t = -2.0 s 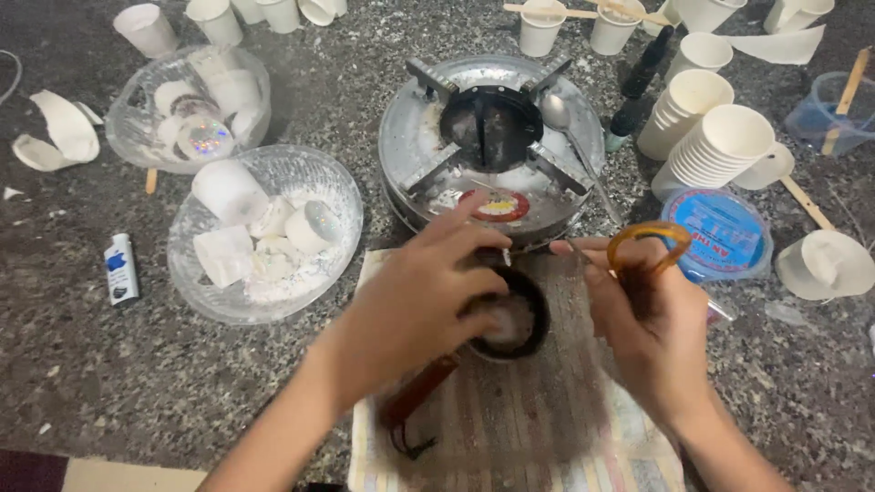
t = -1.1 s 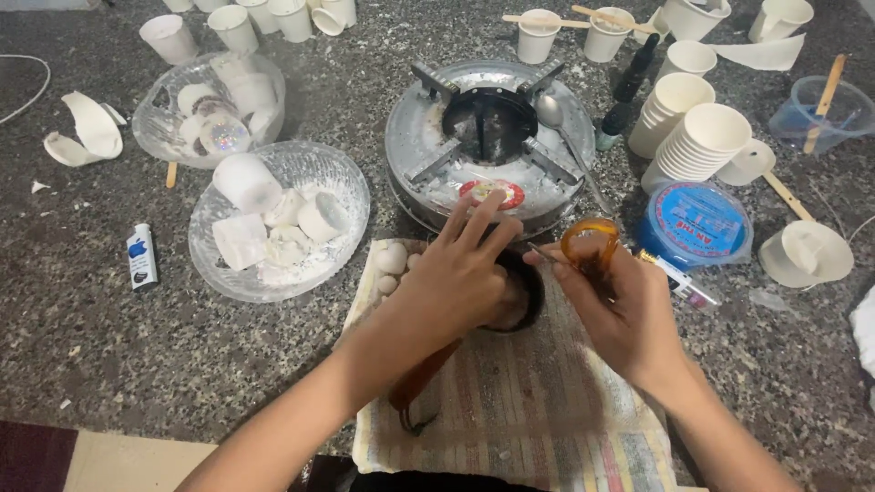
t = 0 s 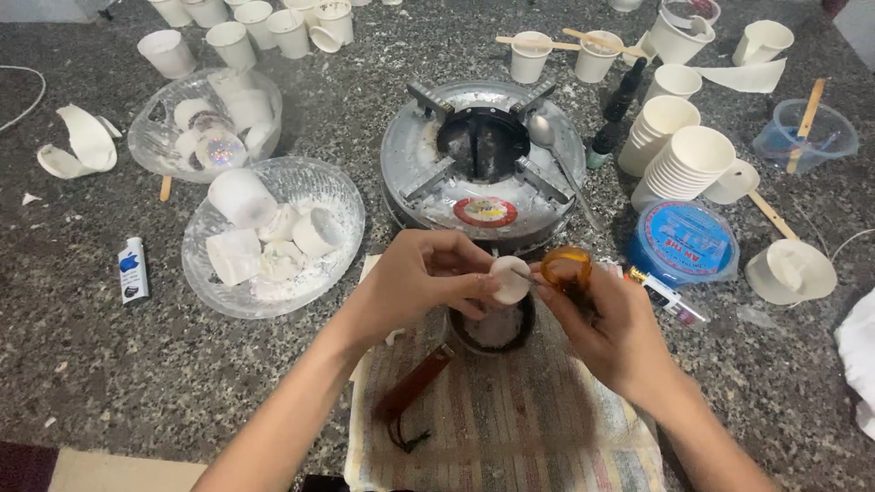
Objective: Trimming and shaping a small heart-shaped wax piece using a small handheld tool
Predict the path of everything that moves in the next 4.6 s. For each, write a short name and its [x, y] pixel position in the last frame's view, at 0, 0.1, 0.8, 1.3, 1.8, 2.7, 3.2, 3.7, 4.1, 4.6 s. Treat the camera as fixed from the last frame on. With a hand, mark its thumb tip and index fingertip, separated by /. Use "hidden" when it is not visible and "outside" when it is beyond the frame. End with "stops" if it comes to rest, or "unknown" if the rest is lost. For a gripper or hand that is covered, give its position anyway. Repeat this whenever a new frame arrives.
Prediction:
small white wax piece: [509, 279] [506, 277] [486, 291] [487, 292] [490, 288] stops
orange-handled scissors: [565, 276] [560, 275] [555, 292] [540, 301] [548, 315] [555, 303] [551, 317] [552, 309] stops
left hand: [495, 289]/[496, 275] [493, 291]/[494, 270] [482, 313]/[494, 268] [486, 320]/[498, 269] [487, 310]/[501, 263] [487, 309]/[502, 259] [485, 302]/[498, 260] stops
right hand: [527, 283]/[535, 281] [529, 285]/[537, 283] [539, 308]/[518, 285] [536, 315]/[515, 283] [544, 323]/[516, 290] [553, 311]/[522, 280] [550, 324]/[516, 294] [543, 315]/[519, 285] [544, 321]/[515, 291] [541, 314]/[515, 285]

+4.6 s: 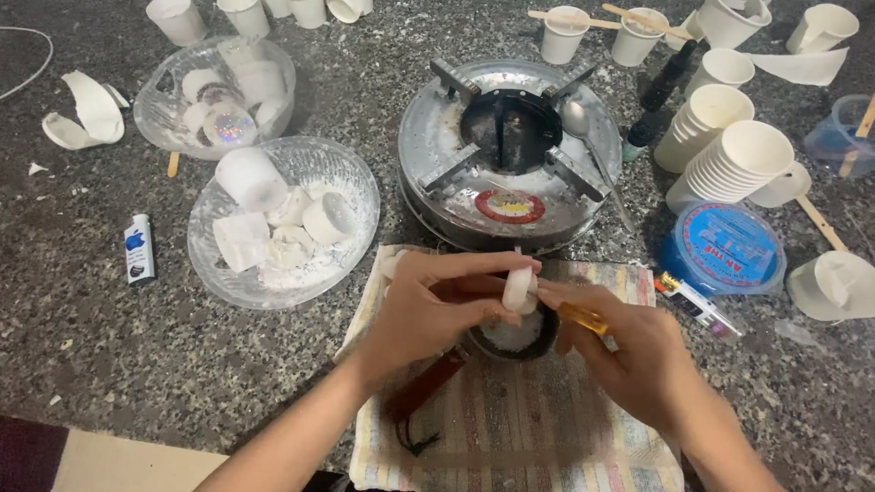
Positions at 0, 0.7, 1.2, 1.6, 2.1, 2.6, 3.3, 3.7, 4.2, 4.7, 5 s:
orange-handled scissors: [580, 317] [595, 315] [587, 327] [586, 323] [599, 316] [607, 304] [613, 294] [622, 286] [610, 291] [615, 292] [606, 293]
left hand: [514, 309]/[529, 260] [520, 319]/[538, 269] [517, 317]/[535, 270] [516, 312]/[530, 262] [521, 321]/[526, 269] [523, 306]/[521, 266] [521, 304]/[516, 279] [538, 324]/[534, 276] [534, 325]/[541, 256] [532, 318]/[523, 263] [534, 321]/[540, 264]
right hand: [569, 323]/[543, 290] [582, 317]/[556, 284] [571, 337]/[550, 299] [570, 332]/[545, 291] [568, 329]/[542, 336] [572, 322]/[542, 302] [575, 315]/[553, 300] [582, 302]/[563, 288] [570, 308]/[551, 293] [569, 301]/[546, 293] [565, 299]/[550, 285]

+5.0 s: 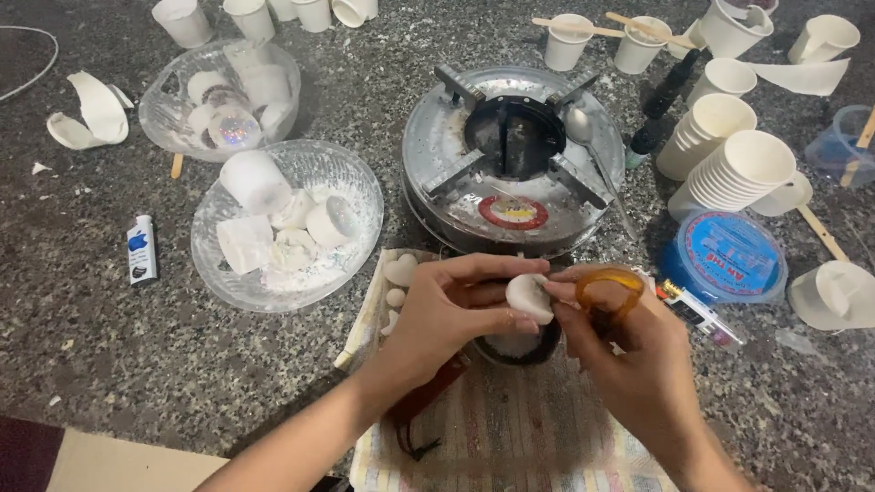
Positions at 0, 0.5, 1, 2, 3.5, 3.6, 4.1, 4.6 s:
small white wax piece: [529, 298] [525, 280] [516, 281] [520, 282] [529, 293] stops
orange-handled scissors: [606, 298] [578, 292] [583, 291] [573, 299] [576, 303] [580, 302] [586, 293] [584, 297]
left hand: [535, 326]/[541, 269] [529, 318]/[537, 255] [529, 315]/[533, 255] [526, 310]/[536, 256] [530, 323]/[544, 267] [530, 324]/[541, 266] [530, 323]/[545, 269] [531, 318]/[543, 267]
right hand: [566, 304]/[551, 290] [569, 325]/[577, 312] [576, 322]/[592, 317] [568, 327]/[574, 309] [566, 327]/[586, 319] [566, 324]/[575, 295] [562, 320]/[572, 353] [562, 318]/[564, 314]

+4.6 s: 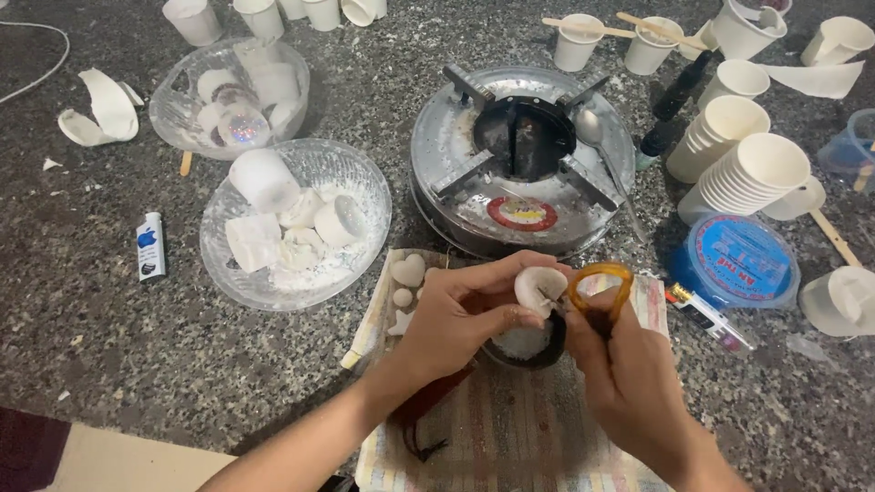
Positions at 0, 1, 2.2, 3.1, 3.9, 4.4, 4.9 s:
right hand: [574, 320]/[575, 316] [572, 317]/[575, 331] [564, 322]/[576, 362] [568, 325]/[575, 347] [564, 321]/[576, 353] [563, 330]/[567, 350] [570, 324]/[581, 351]

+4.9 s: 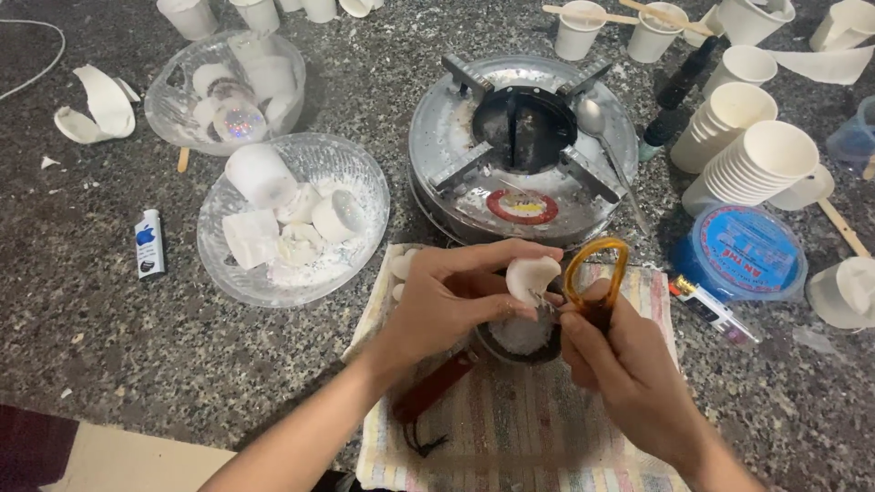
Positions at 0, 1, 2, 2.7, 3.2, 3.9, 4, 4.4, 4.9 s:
orange-handled scissors: [593, 288] [599, 284] [594, 293] [590, 296] [594, 296] [590, 293] [590, 292] [621, 279] [590, 288]
left hand: [540, 313]/[552, 258] [540, 300]/[539, 248] [538, 299]/[540, 256] [536, 308]/[545, 261] [535, 303]/[536, 252] [533, 300]/[533, 248] [531, 295]/[536, 251] [537, 305]/[540, 244] [537, 303]/[543, 258]
right hand: [571, 317]/[582, 344] [574, 314]/[591, 345] [571, 321]/[576, 335] [566, 328]/[575, 354] [574, 323]/[579, 327] [576, 319]/[577, 309] [571, 322]/[579, 331] [597, 306]/[602, 315] [573, 317]/[578, 321]

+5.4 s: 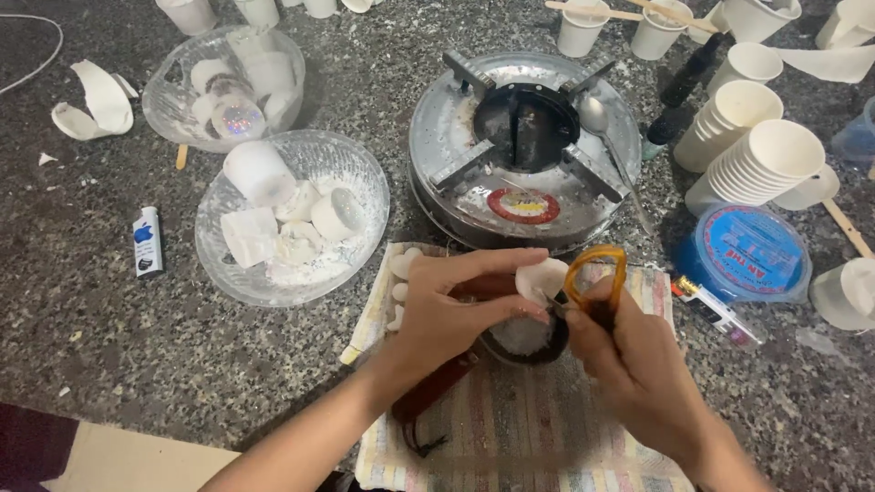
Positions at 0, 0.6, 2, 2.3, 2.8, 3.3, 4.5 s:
orange-handled scissors: [593, 287] [604, 276] [605, 273] [597, 279] [587, 286] [577, 290] [585, 291]
right hand: [574, 318]/[579, 331] [585, 306]/[583, 312] [589, 303]/[584, 303] [585, 309]/[588, 310] [580, 316]/[592, 316] [570, 324]/[573, 328] [579, 317]/[591, 301]

